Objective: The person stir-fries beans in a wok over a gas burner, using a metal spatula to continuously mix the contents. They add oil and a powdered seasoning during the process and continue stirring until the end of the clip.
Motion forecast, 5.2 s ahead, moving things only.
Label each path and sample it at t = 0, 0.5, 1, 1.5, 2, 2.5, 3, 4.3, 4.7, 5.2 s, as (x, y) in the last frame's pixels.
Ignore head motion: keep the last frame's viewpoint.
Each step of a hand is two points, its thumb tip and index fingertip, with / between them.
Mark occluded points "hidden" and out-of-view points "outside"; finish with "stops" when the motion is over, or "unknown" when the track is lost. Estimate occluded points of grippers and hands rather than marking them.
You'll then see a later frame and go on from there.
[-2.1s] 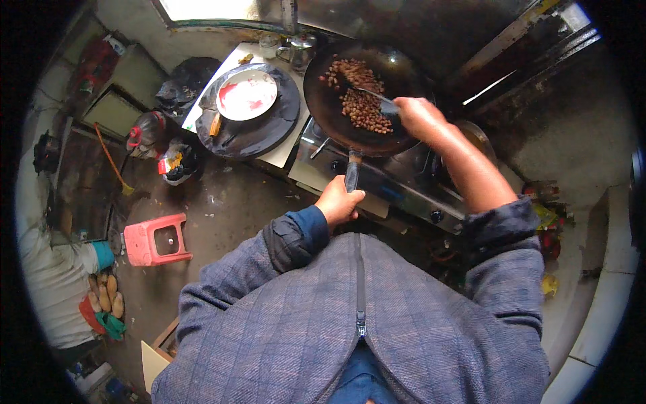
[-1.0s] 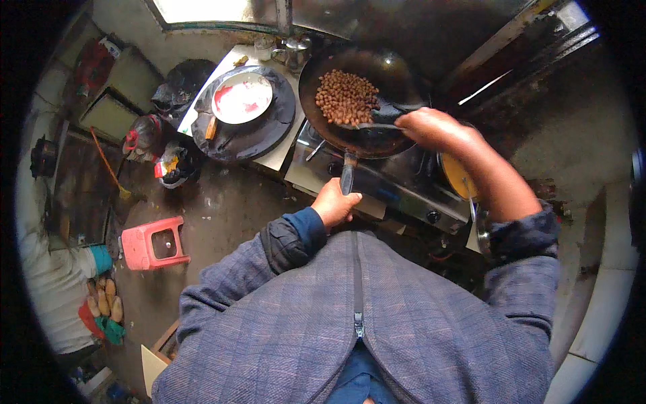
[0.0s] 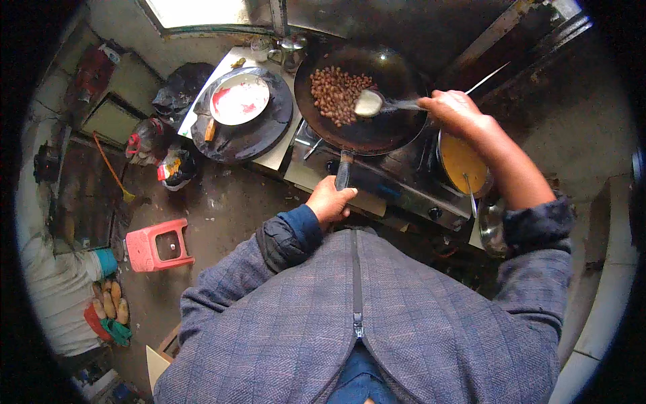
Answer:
metal spatula: (392, 104) (359, 91) (394, 108) (417, 70) (370, 79) (389, 86) (400, 134) (401, 134) (371, 89) (386, 91)
pile of brown beans: (338, 94) (350, 91) (356, 91) (347, 94) (349, 101) (350, 101) (345, 106) (345, 95) (353, 88) (351, 88)
right hand: (435, 113)/(428, 109) (383, 111)/(379, 109) (414, 117)/(413, 116) (450, 68)/(450, 69) (403, 73)/(399, 71) (420, 98)/(415, 92) (438, 122)/(441, 123) (439, 125)/(436, 124) (404, 104)/(403, 105) (412, 110)/(407, 96)

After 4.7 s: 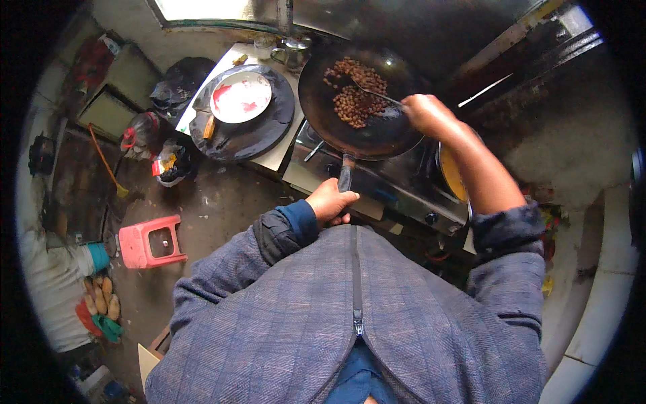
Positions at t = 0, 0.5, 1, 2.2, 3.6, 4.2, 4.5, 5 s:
metal spatula: (376, 94) (389, 96) (382, 132) (408, 139) (391, 136) (418, 121) (379, 93) (363, 120)
pile of brown beans: (357, 92) (355, 91) (346, 103) (349, 102) (348, 104) (359, 92) (348, 89) (346, 95)
right hand: (408, 110)/(406, 112) (414, 116)/(410, 102) (418, 133)/(413, 134) (443, 135)/(441, 135) (430, 137)/(428, 136) (455, 124)/(452, 125) (413, 110)/(402, 100) (396, 132)/(392, 130)

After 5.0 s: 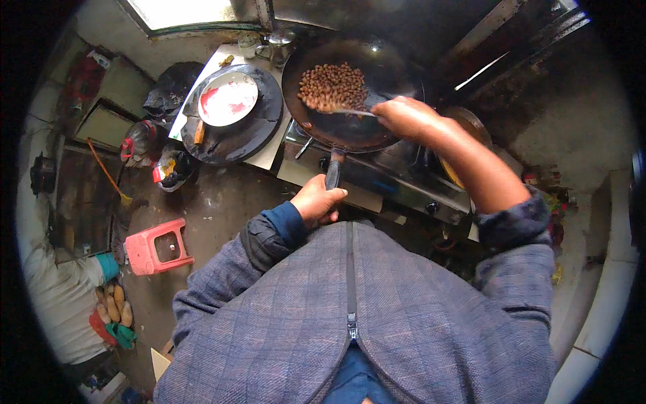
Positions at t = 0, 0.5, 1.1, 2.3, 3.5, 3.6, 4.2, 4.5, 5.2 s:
metal spatula: (351, 111) (397, 127) (422, 104) (385, 87) (361, 84) (367, 84) (368, 80) (422, 107) (396, 126)
pile of brown beans: (331, 87) (349, 84) (351, 81) (338, 83) (339, 83) (341, 82) (341, 76) (349, 81) (334, 96)
right hand: (387, 121)/(383, 119) (440, 122)/(435, 121) (463, 105)/(456, 100) (419, 100)/(415, 96) (394, 100)/(389, 98) (404, 99)/(400, 98) (397, 91)/(394, 89) (460, 104)/(455, 100) (437, 119)/(437, 120)

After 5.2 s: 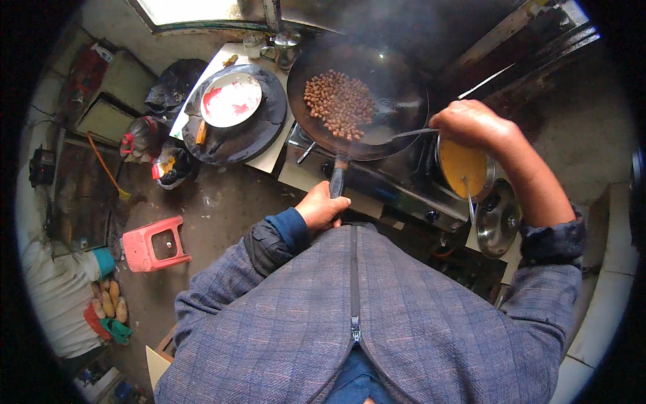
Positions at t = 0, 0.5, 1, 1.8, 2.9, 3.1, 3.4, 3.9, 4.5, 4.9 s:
metal spatula: (400, 134) (412, 111) (376, 90) (413, 111) (363, 88) (373, 99) (356, 125) (421, 117) (400, 119) (368, 95)
pile of brown beans: (339, 102) (352, 85) (340, 88) (354, 86) (330, 91) (331, 93) (339, 93) (357, 89) (337, 101) (336, 88)
right hand: (441, 129)/(441, 130) (450, 115)/(448, 115) (416, 105)/(405, 97) (454, 117)/(449, 114) (402, 103)/(393, 95) (426, 107)/(419, 101) (399, 133)/(396, 133) (460, 119)/(457, 117) (444, 118)/(441, 116) (397, 110)/(392, 108)

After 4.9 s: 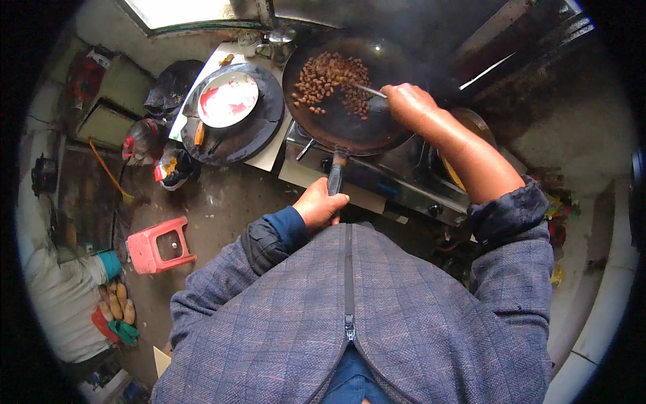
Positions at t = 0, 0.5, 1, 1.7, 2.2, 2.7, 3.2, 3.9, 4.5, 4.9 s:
metal spatula: (365, 89) (396, 102) (393, 131) (420, 105) (400, 107) (372, 83) (386, 85) (343, 106) (381, 113) (410, 86)
pile of brown beans: (332, 83) (348, 82) (339, 91) (353, 81) (334, 96) (336, 83) (341, 83) (333, 87) (353, 86) (348, 79)
right hand: (395, 103)/(391, 101) (422, 111)/(418, 108) (435, 123)/(436, 124) (458, 109)/(455, 106) (449, 106)/(444, 104) (404, 97)/(400, 94) (417, 102)/(409, 93) (383, 119)/(380, 120) (414, 117)/(413, 118) (448, 94)/(445, 90)

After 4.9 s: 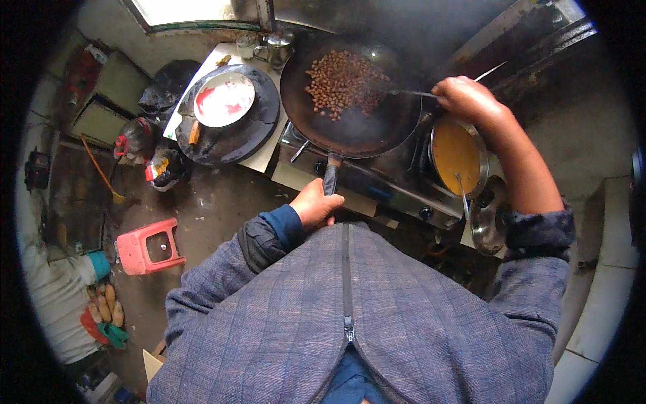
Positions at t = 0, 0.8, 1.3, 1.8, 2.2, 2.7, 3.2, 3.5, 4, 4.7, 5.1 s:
metal spatula: (404, 92) (401, 130) (384, 96) (367, 87) (389, 133) (395, 100) (361, 84) (395, 131) (374, 95) (385, 88) (388, 90)
pile of brown beans: (344, 83) (331, 103) (340, 85) (333, 84) (333, 98) (344, 82) (327, 84) (330, 100) (343, 86) (335, 82) (342, 87)
right hand: (441, 100)/(438, 97) (443, 119)/(438, 119) (425, 109)/(424, 109) (402, 107)/(390, 95) (432, 125)/(425, 124) (430, 108)/(426, 106) (403, 101)/(388, 89) (434, 124)/(434, 126) (415, 112)/(410, 112) (421, 102)/(419, 101) (415, 103)/(408, 98)

